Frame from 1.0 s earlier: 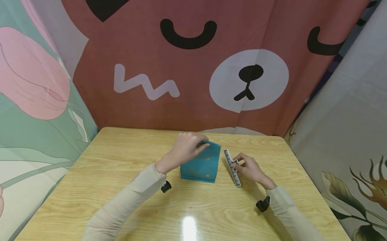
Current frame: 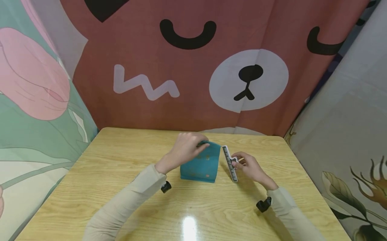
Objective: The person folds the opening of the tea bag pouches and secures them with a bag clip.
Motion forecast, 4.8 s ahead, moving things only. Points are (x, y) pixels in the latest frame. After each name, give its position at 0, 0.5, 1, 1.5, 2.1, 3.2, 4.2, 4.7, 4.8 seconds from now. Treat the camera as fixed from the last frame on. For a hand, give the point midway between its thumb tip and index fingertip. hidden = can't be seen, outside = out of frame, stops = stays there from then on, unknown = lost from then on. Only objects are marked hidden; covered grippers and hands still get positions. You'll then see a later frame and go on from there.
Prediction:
black and white piano-key bag clip: (231, 163) (231, 162) (231, 161) (231, 159) (231, 157) (230, 154) (225, 150) (223, 148) (222, 148)
right hand: (233, 161) (235, 159) (236, 159) (237, 157) (237, 156) (236, 153) (231, 148) (229, 147) (228, 147)

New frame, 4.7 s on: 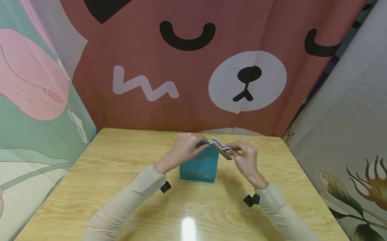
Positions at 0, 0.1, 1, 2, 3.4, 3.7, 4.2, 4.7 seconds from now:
black and white piano-key bag clip: (222, 149) (221, 148) (218, 146) (216, 146) stops
right hand: (228, 148) (227, 147) (225, 145) (223, 144) (221, 142) stops

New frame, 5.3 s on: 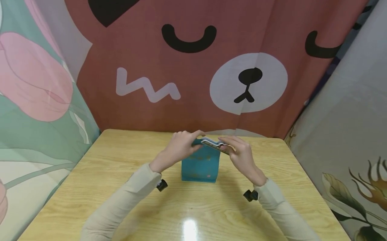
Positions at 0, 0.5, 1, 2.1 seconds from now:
left hand: (206, 141) (199, 142) (194, 141) (180, 153)

